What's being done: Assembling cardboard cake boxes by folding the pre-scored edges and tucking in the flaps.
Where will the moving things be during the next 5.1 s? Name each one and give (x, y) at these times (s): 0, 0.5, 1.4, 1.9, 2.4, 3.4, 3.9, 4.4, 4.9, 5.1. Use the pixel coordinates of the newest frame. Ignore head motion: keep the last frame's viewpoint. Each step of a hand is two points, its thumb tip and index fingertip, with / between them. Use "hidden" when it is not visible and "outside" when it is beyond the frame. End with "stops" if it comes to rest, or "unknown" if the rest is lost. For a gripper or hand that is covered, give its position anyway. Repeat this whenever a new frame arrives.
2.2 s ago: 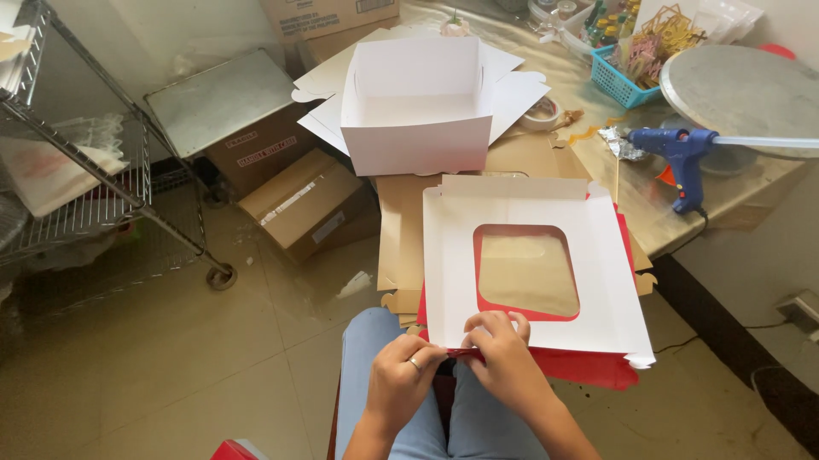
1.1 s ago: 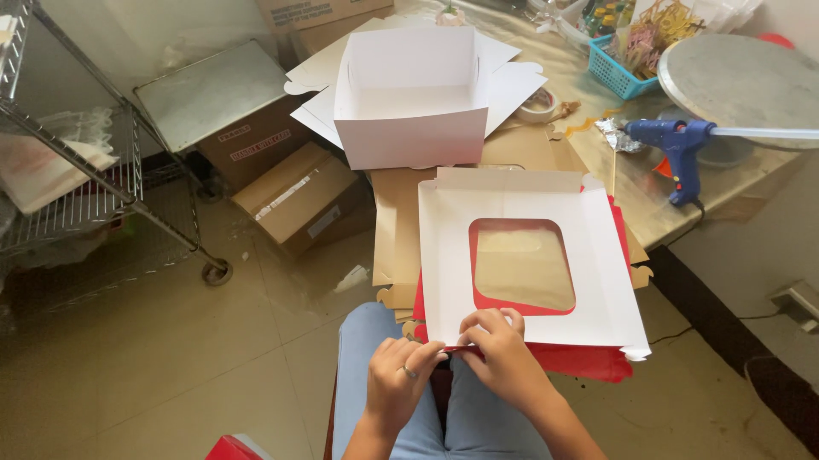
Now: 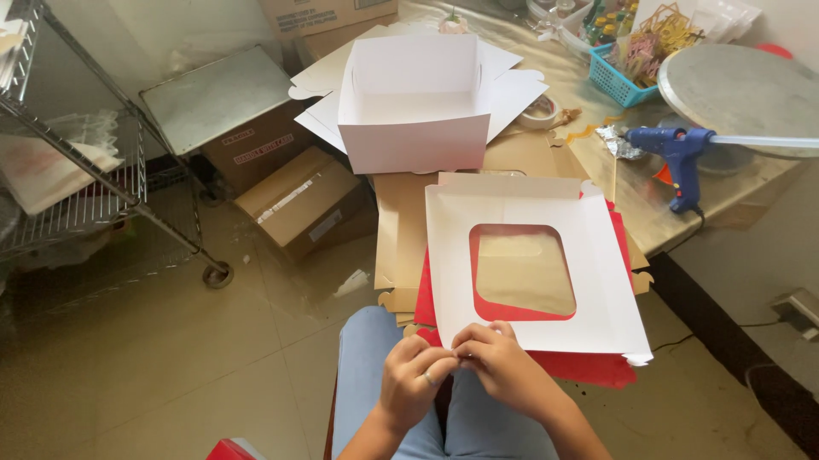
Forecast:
white and red cake box lid with window: (522, 271) (529, 274) (474, 268) (471, 265) stops
left hand: (456, 365)/(456, 358) (451, 355)/(452, 344) (531, 384)/(531, 355) (527, 356)/(514, 354) (521, 365)/(515, 352) (518, 365)/(510, 354) (512, 364)/(512, 355) stops
right hand: (467, 363)/(459, 359) (475, 360)/(462, 351) (571, 372)/(568, 360) (551, 371)/(555, 352) (538, 365)/(541, 350) (538, 363)/(552, 353) stops

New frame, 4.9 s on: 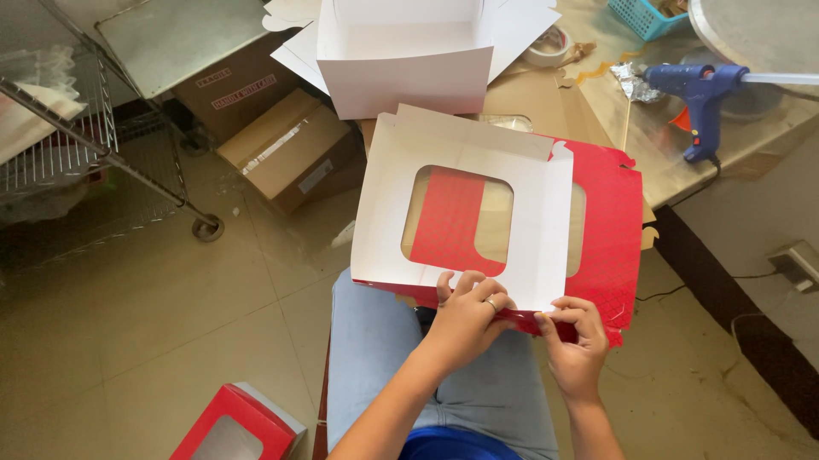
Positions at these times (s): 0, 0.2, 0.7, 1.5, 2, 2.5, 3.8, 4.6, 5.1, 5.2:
white and red cake box lid with window: (459, 220) (460, 220) (460, 220) (455, 220) (456, 221) (451, 220) (480, 209) (491, 217) stops
left hand: (508, 323)/(508, 311) (510, 321)/(505, 312) (507, 316)/(503, 308) (505, 315)/(499, 303) (503, 319)/(498, 308) (498, 308)/(499, 303) (384, 282)/(388, 251) (483, 351)/(497, 349) (482, 344)/(470, 341) (481, 348)/(471, 344)
right hand: (538, 316)/(548, 317) (535, 320)/(548, 318) (532, 316)/(546, 317) (528, 313)/(541, 315) (523, 315)/(537, 317) (522, 318)/(537, 319) (649, 304)/(669, 291) (529, 332)/(524, 322) (522, 328)/(519, 322) (519, 327)/(518, 322)

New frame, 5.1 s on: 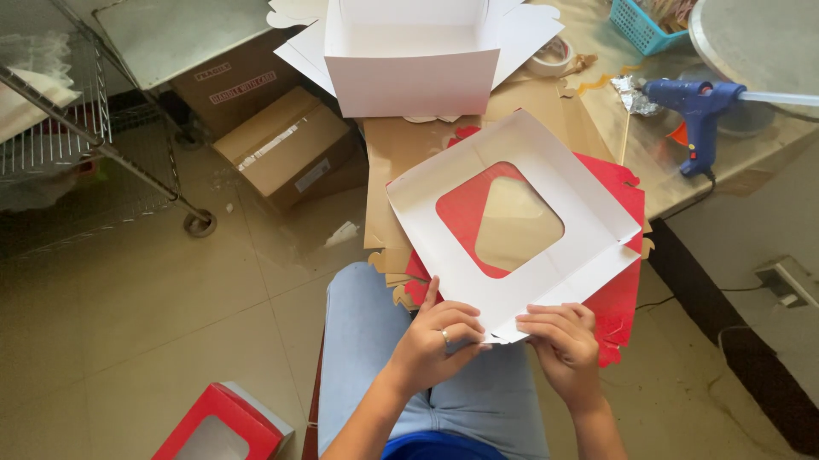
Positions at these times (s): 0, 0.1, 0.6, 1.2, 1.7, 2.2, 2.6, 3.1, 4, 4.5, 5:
white and red cake box lid with window: (502, 221) (501, 222) (503, 223) (506, 224) (508, 225) (509, 224) (513, 224) (504, 229) (480, 224) stops
left hand: (485, 347)/(473, 343) (484, 351)/(474, 347) (475, 335)/(464, 331) (483, 340)/(474, 314) (489, 346)/(495, 300) (492, 329)/(499, 307) (479, 330)/(484, 324) (443, 320)/(443, 323) (508, 348)/(515, 327) (498, 317)/(498, 319) (509, 326)/(504, 324)
right hand: (525, 332)/(522, 326) (522, 331)/(522, 326) (505, 327)/(502, 326) (500, 329)/(500, 326) (501, 330)/(502, 325) (498, 322)/(497, 320) (513, 328)/(503, 318) (578, 339)/(600, 299) (548, 342)/(551, 332) (536, 348)/(532, 338) (540, 341)/(536, 330)

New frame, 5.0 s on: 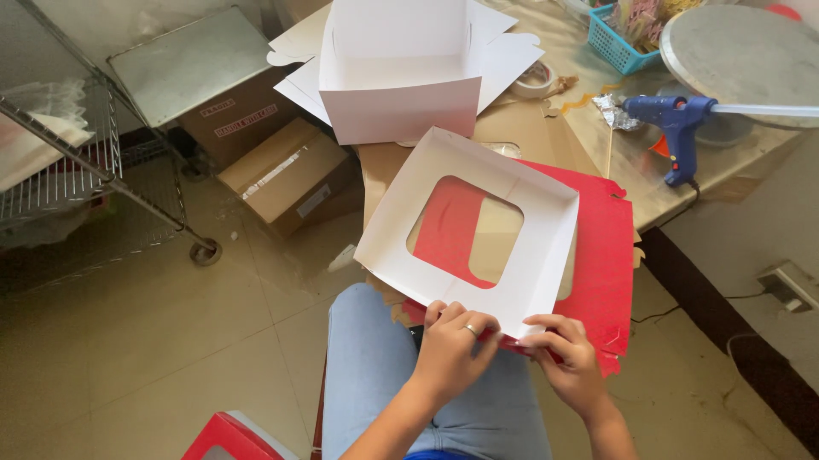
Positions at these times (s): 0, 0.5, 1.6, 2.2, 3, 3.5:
left hand: (499, 335)/(494, 332) (506, 316)/(500, 317) (503, 328)/(515, 295) (512, 328)/(524, 293) (498, 324)/(509, 315) (493, 321)/(502, 319)
right hand: (533, 350)/(528, 339) (526, 339)/(529, 325) (531, 336)/(542, 339) (529, 339)/(533, 333) (520, 327)/(521, 318) (524, 330)/(519, 319)

